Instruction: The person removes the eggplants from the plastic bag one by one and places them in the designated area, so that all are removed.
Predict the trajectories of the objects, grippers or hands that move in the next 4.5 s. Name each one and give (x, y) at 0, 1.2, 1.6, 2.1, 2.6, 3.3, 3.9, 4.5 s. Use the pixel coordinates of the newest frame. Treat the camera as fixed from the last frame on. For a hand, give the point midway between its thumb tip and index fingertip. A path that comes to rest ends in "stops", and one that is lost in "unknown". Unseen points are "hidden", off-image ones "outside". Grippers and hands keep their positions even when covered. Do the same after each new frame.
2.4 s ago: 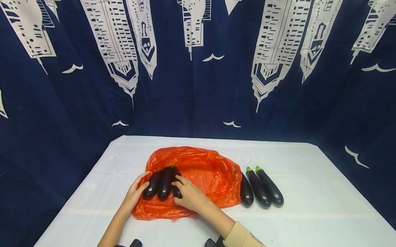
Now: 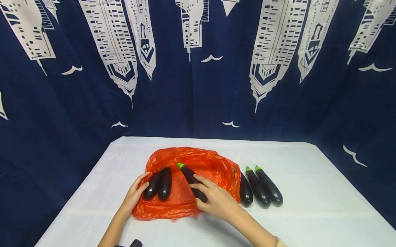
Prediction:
dark purple eggplant: (193, 183) (218, 177) (232, 172) (250, 167) (263, 163) (282, 164) (280, 171) (278, 178)
right hand: (197, 192) (225, 189) (239, 183) (257, 176) (270, 174) (288, 173) (286, 179) (284, 186)

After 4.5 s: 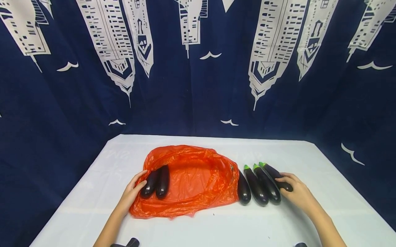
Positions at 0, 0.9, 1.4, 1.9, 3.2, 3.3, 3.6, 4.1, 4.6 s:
right hand: (282, 184) (281, 183) (272, 178) (251, 175) (192, 171) (188, 172) (180, 175) (168, 178) (159, 183)

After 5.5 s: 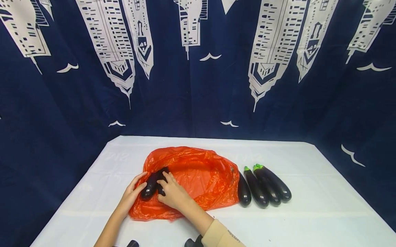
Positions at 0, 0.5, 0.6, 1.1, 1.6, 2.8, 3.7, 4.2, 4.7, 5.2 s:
dark purple eggplant: (162, 183) (164, 182) (164, 183) (167, 184) (170, 188) (182, 191) (204, 183) (219, 179) (234, 172) (247, 169)
right hand: (163, 189) (164, 190) (164, 190) (167, 192) (170, 198) (187, 205) (211, 196) (225, 190) (240, 184) (254, 180)

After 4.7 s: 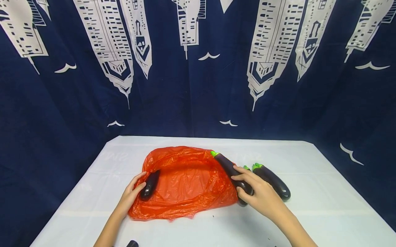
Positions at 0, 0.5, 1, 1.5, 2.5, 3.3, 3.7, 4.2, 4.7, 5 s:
dark purple eggplant: (233, 172) (246, 168) (260, 163) (274, 158) (281, 170) (280, 173) stops
right hand: (239, 184) (253, 179) (268, 173) (281, 168) (290, 176) (290, 179) (286, 175) (276, 173) (259, 174) (249, 175)

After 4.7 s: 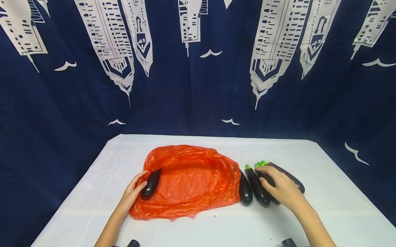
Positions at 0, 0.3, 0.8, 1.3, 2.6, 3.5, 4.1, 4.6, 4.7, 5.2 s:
right hand: (262, 174) (251, 175) (232, 178) (209, 179) (166, 182) (151, 190) (147, 189) (152, 189) (153, 189) (155, 191)

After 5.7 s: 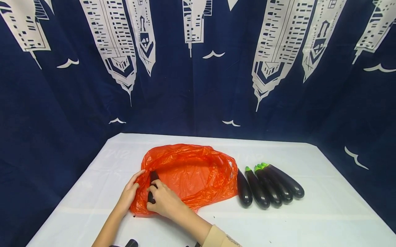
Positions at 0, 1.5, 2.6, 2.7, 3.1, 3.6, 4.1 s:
dark purple eggplant: (153, 187) (196, 181) (238, 172) (243, 172) (260, 168) (277, 166) (288, 169)
right hand: (153, 197) (200, 192) (244, 185) (248, 185) (265, 180) (283, 177) (295, 178)

